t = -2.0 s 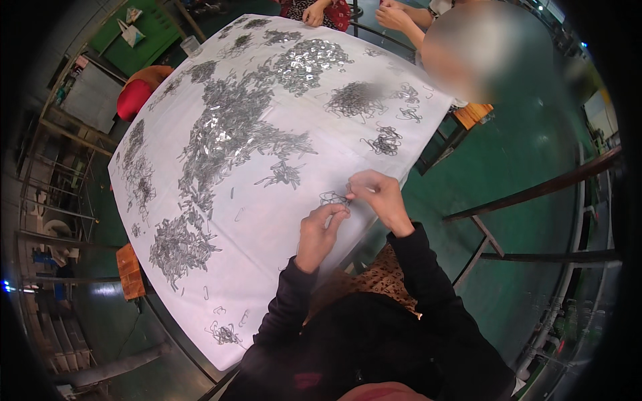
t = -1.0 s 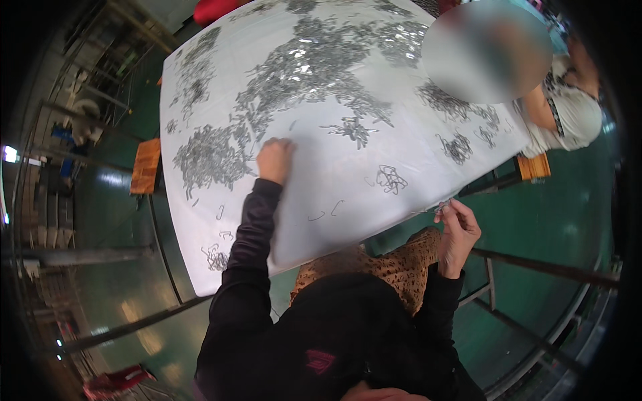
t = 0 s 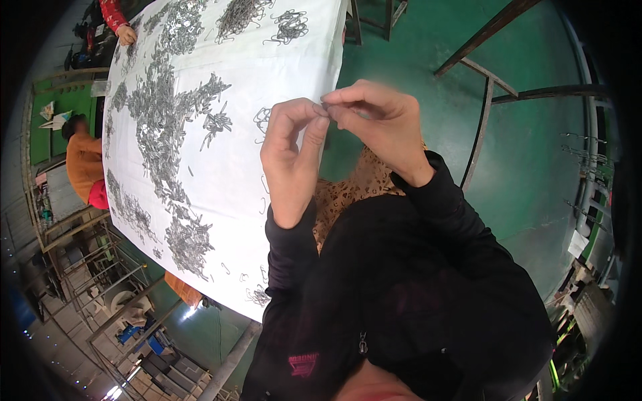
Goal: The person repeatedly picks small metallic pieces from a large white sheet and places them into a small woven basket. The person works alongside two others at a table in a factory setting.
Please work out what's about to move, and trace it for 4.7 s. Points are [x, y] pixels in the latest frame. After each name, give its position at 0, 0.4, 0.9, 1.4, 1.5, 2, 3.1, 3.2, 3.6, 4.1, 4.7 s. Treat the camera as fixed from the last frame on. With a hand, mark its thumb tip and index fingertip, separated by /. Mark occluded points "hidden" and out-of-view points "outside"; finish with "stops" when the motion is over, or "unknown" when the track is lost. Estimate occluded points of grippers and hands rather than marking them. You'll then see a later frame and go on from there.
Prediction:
chain of linked metal hooks and plates: [327, 109] [325, 110] [346, 125] [333, 136] [337, 135] [340, 147] [323, 102] [327, 104] [342, 94] [348, 92] [319, 103]
left hand: [323, 119]/[322, 113] [317, 113]/[318, 109] [348, 131]/[346, 127] [330, 142]/[329, 137] [332, 143]/[332, 138] [335, 150]/[335, 145] [329, 117]/[328, 112] [330, 115]/[329, 109] [335, 118]/[331, 113] [200, 204]/[203, 204] [221, 145]/[221, 140]
right hand: [336, 112]/[326, 101] [343, 112]/[333, 101] [303, 47]/[293, 45] [240, 91]/[238, 92] [243, 93]/[244, 94] [239, 84]/[237, 85] [326, 96]/[313, 91] [333, 93]/[320, 88] [347, 94]/[341, 81] [351, 94]/[341, 85] [320, 109]/[311, 100]

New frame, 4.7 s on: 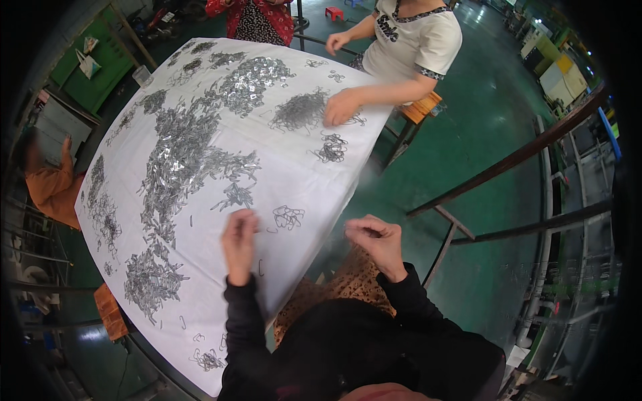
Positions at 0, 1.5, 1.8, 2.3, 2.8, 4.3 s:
chain of linked metal hooks and plates: [350, 229] [331, 264] [343, 261] [358, 242] [372, 229] [377, 228]
left hand: [251, 221]/[252, 217] [332, 266]/[331, 260] [341, 265]/[339, 260] [349, 250]/[348, 245] [364, 246]/[357, 244] [157, 239]/[155, 239]
right hand: [349, 233]/[346, 224] [255, 189]/[254, 188] [287, 189]/[275, 172] [364, 243]/[362, 225] [379, 226]/[379, 214] [375, 230]/[378, 222]

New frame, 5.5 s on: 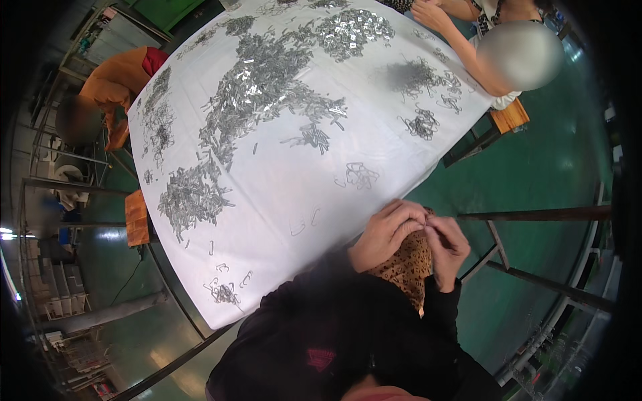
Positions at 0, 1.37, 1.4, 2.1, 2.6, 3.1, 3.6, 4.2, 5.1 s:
chain of linked metal hooks and plates: [425, 221] [391, 247] [393, 246] [422, 205] [435, 206] [436, 206] [438, 198] [445, 221] [442, 237]
left hand: [418, 225]/[418, 221] [386, 242]/[390, 242] [387, 242]/[391, 242] [409, 211]/[410, 209] [424, 216]/[423, 210] [426, 220]/[422, 211] [214, 238]/[212, 237] [213, 223]/[207, 216] [527, 236]/[571, 162]
right hand: [433, 226]/[436, 215] [364, 131]/[363, 129] [366, 133]/[365, 130] [428, 208]/[429, 195] [440, 209]/[445, 200] [443, 206]/[446, 197] [448, 197]/[449, 186] [448, 222]/[454, 217] [442, 240]/[450, 236]

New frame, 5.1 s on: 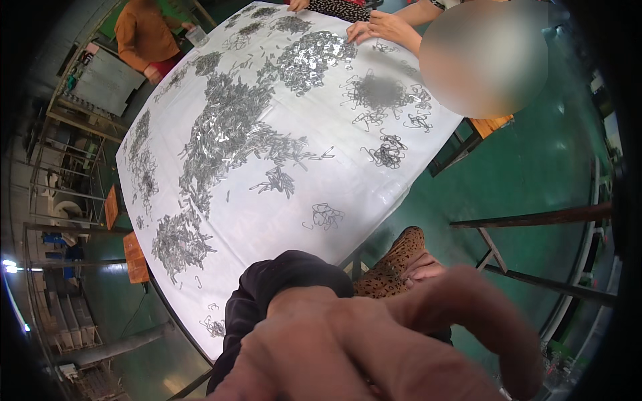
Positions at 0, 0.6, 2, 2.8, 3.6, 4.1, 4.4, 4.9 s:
chain of linked metal hooks and plates: [403, 279] [408, 262] [397, 257] [407, 269] [399, 267] [406, 263] [410, 248] [369, 251]
tangled bunch of dark wire hooks: hidden hidden [354, 79] [344, 40] [236, 223] stops
left hand: outside/[411, 357] [376, 106]/[374, 66] [348, 72]/[349, 65] [341, 32]/[341, 28] [229, 221]/[229, 208] [197, 254]/[195, 252] [215, 279]/[212, 278] [299, 243]/[302, 238]
right hand: [404, 280]/[410, 278] [412, 265]/[417, 260] [400, 266]/[402, 260] [405, 275]/[411, 267] [405, 267]/[408, 259] [412, 262]/[412, 255] [417, 246]/[419, 235] [371, 255]/[369, 243]

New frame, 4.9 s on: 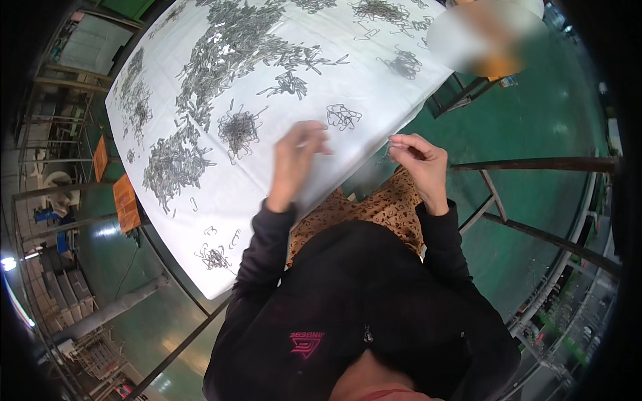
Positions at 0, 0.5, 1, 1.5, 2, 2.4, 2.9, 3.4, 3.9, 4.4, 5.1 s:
chain of linked metal hooks and plates: [391, 146] [385, 147] [384, 144] [379, 160] [378, 156] [406, 141] [403, 147] [392, 150] [391, 157] [389, 151] [395, 170]
left hand: [315, 136]/[318, 132] [378, 149]/[376, 143] [379, 147]/[377, 142] [375, 161]/[375, 157] [374, 157]/[374, 154] [395, 150]/[393, 143] [257, 145]/[255, 143] [220, 145]/[221, 147] [386, 160]/[385, 154] [383, 150]/[382, 144] [393, 171]/[391, 167]
right hand: [394, 150]/[392, 138] [392, 152]/[391, 141] [397, 151]/[395, 136] [344, 68]/[339, 67] [365, 94]/[356, 80] [414, 142]/[415, 125] [410, 148]/[409, 136] [394, 156]/[392, 145] [393, 160]/[392, 149] [393, 160]/[391, 147] [351, 53]/[348, 52]

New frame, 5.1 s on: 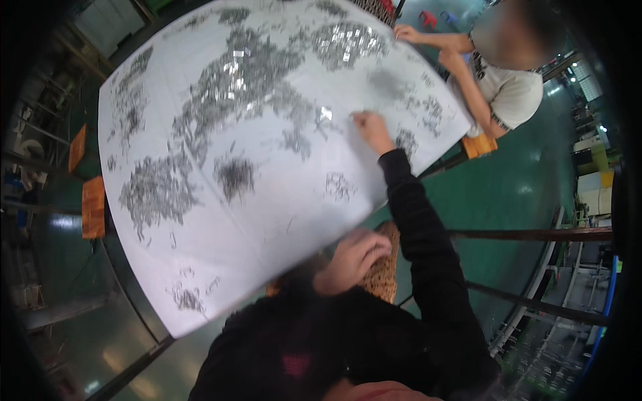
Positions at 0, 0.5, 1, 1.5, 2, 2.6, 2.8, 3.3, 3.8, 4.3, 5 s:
chain of linked metal hooks and plates: [387, 249] [383, 247] [410, 221] [397, 225] [397, 228] [403, 244] [402, 247] [383, 233] [380, 233] [368, 239] [389, 216]
single wire hook: hidden hidden hidden hidden hidden [250, 186] [299, 185] [373, 230] hidden hidden hidden
left hand: [384, 249]/[384, 246] [380, 246]/[380, 241] [400, 231]/[398, 226] [267, 193]/[259, 187] [213, 196]/[214, 195] [244, 188]/[244, 183] [300, 197]/[302, 196] [378, 234]/[378, 232] [374, 233]/[374, 229] [364, 241]/[366, 237] [382, 230]/[378, 224]
right hand: [357, 122]/[355, 120] [363, 134]/[359, 121] [416, 219]/[424, 202] [405, 225]/[410, 216] [405, 227]/[408, 219] [408, 246]/[416, 236] [403, 249]/[411, 240] [384, 241]/[389, 230] [391, 186]/[388, 177] [340, 136]/[336, 131] [396, 217]/[400, 202]

